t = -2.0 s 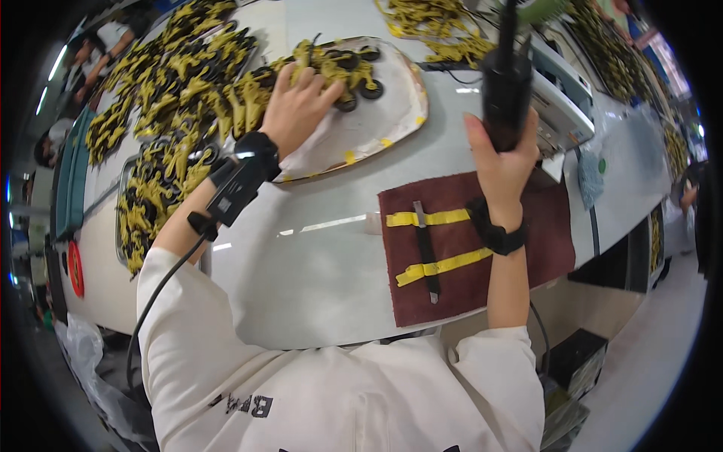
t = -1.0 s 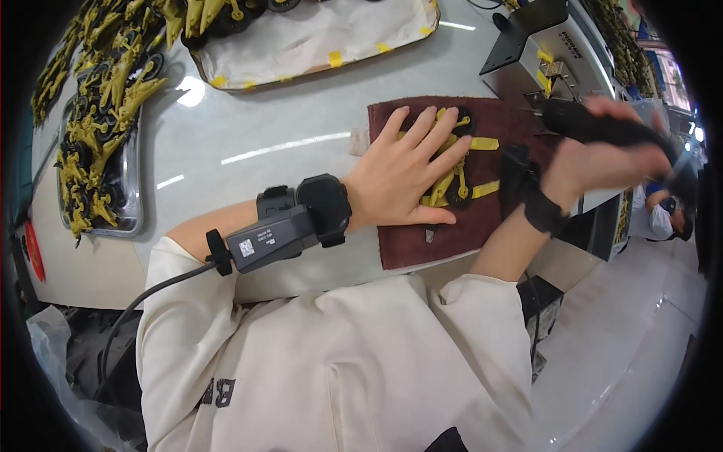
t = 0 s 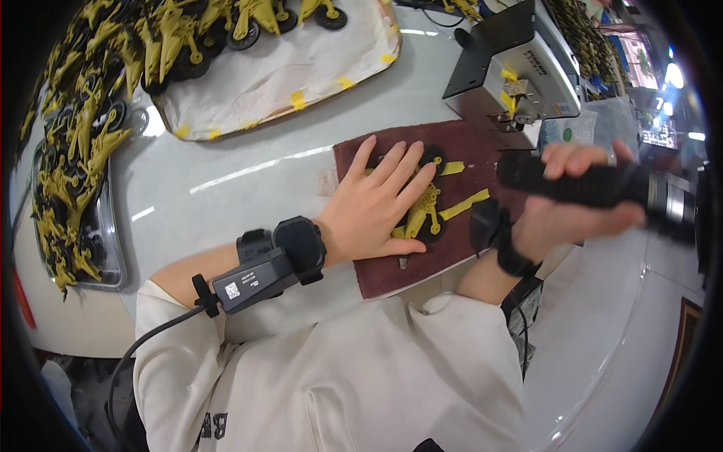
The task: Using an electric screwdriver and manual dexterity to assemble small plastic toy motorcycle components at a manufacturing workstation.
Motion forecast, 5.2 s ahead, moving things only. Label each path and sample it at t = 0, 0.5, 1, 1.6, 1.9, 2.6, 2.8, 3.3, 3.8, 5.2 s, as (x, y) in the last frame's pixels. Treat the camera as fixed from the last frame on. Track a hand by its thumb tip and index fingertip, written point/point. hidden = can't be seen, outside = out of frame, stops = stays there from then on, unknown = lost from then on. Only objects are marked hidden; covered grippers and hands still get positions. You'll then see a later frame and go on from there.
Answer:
black electric screwdriver: (593, 186) (574, 218) (555, 206) (622, 134) (594, 143) (557, 151) (575, 175) (612, 143) (574, 191) (578, 175)
right hand: (645, 237)/(613, 136) (612, 285)/(594, 161) (578, 256)/(553, 152) (662, 137)/(640, 104) (638, 154)/(597, 98) (589, 166)/(549, 109) (620, 218)/(583, 124) (663, 161)/(641, 118) (612, 248)/(581, 128) (624, 205)/(578, 117)

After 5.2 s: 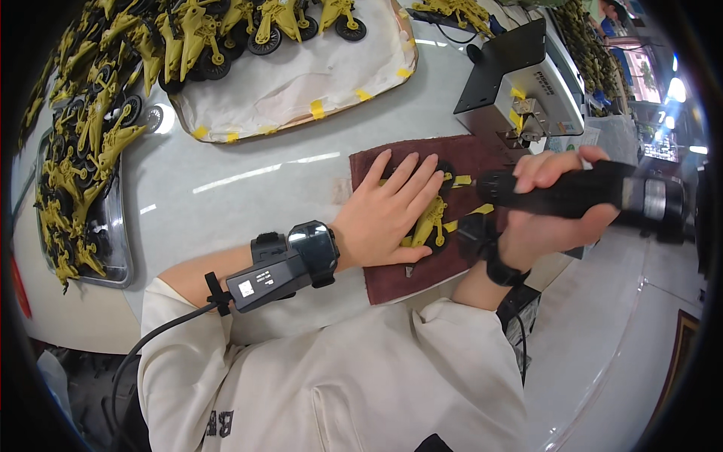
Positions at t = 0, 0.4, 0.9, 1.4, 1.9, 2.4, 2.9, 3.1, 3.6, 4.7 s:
black electric screwdriver: (582, 193) (571, 213) (553, 192) (617, 134) (559, 272) (557, 287) (549, 271) (597, 240) (586, 169) (614, 149)
right hand: (623, 221)/(585, 140) (592, 279)/(573, 157) (560, 226)/(522, 142) (642, 116)/(622, 103) (576, 328)/(574, 227) (572, 334)/(573, 247) (545, 319)/(540, 227) (631, 276)/(620, 193) (616, 166)/(586, 128) (637, 138)/(616, 121)

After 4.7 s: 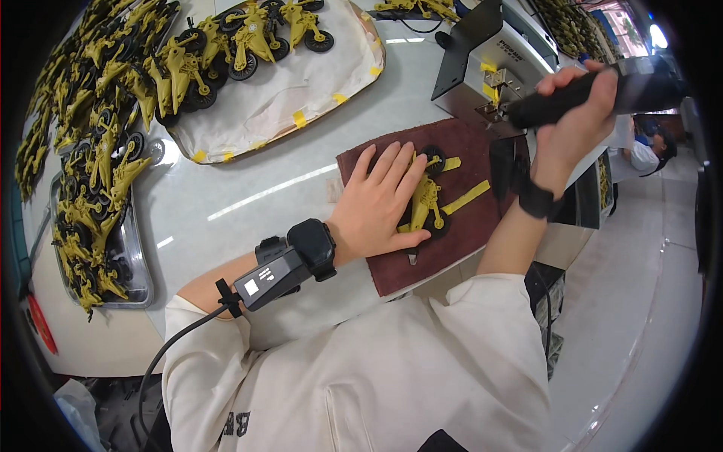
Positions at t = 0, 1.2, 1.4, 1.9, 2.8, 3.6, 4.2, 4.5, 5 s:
black electric screwdriver: (587, 96) (537, 258) (531, 241) (531, 244) (521, 86) stops
right hand: (608, 78)/(585, 69) (531, 322)/(522, 197) (531, 292)/(513, 185) (516, 300)/(515, 194) (557, 117)/(581, 113) (458, 149)/(447, 148) (465, 153)/(456, 153) (461, 150)/(451, 151) (467, 150)/(451, 152)

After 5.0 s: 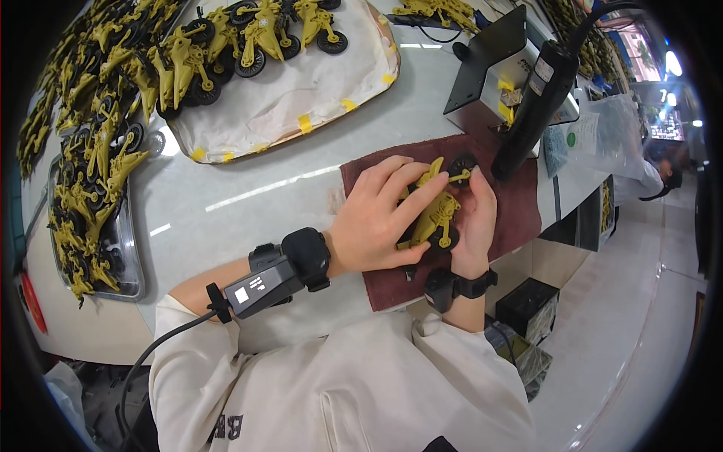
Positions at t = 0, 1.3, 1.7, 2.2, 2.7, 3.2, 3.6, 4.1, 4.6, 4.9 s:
right hand: (475, 169)/(459, 170) (473, 169)/(459, 171) (471, 175)/(455, 175) (482, 175)/(461, 172) (477, 181)/(458, 177) (484, 179)/(457, 172) (481, 180)/(459, 176) (477, 177)/(455, 179) (480, 177)/(457, 179) (468, 188)/(463, 183)

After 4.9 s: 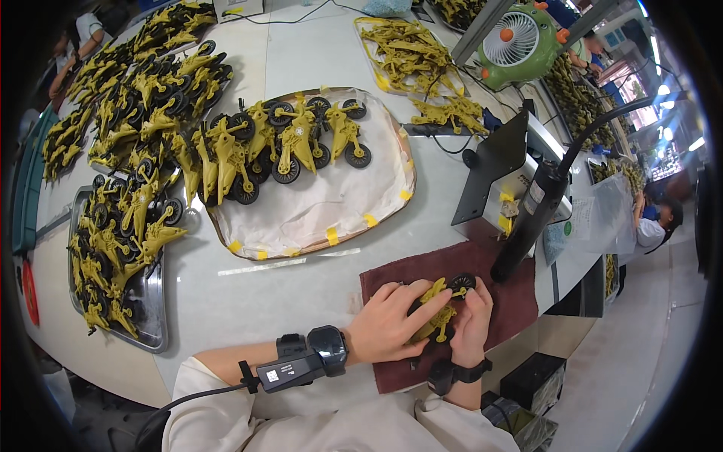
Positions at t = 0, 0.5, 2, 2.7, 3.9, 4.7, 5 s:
yellow toy motorcycle: (437, 311) (436, 306) (433, 306) (432, 304) (429, 300) (430, 303) (359, 314)
left hand: (425, 339)/(447, 292) (426, 339)/(447, 288) (425, 340)/(447, 288) (422, 338)/(444, 287) (422, 332)/(437, 276) (424, 337)/(443, 283) (346, 340)/(346, 289)
right hand: (469, 291)/(465, 286) (461, 289)/(461, 282) (455, 290)/(459, 288) (460, 288)/(466, 286) (474, 287)/(475, 283) (568, 151)/(567, 147) (557, 207)/(565, 192)

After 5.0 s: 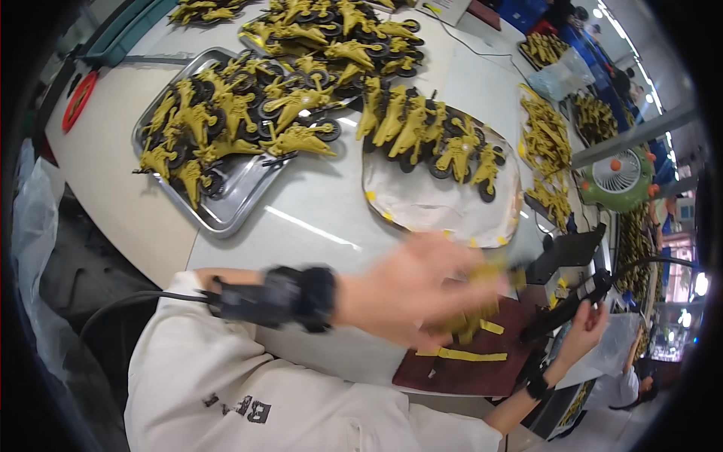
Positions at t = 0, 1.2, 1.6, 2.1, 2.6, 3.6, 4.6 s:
black electric screwdriver: (568, 305) (576, 347) (596, 377) (614, 331) (564, 351) (558, 336) (557, 334)
yellow toy motorcycle: (488, 169) (506, 181) (477, 337) (477, 333) stops
left hand: (438, 315)/(493, 271) (488, 195)/(513, 173) (446, 363)/(490, 329) (445, 361)/(487, 319) (447, 360)/(490, 317) (444, 360)/(482, 330) (443, 360)/(479, 332)
right hand: (590, 308)/(599, 301) (558, 338)/(578, 333) (598, 382)/(614, 375) (611, 308)/(627, 307) (554, 353)/(585, 337) (544, 339)/(569, 332) (550, 345)/(583, 327)

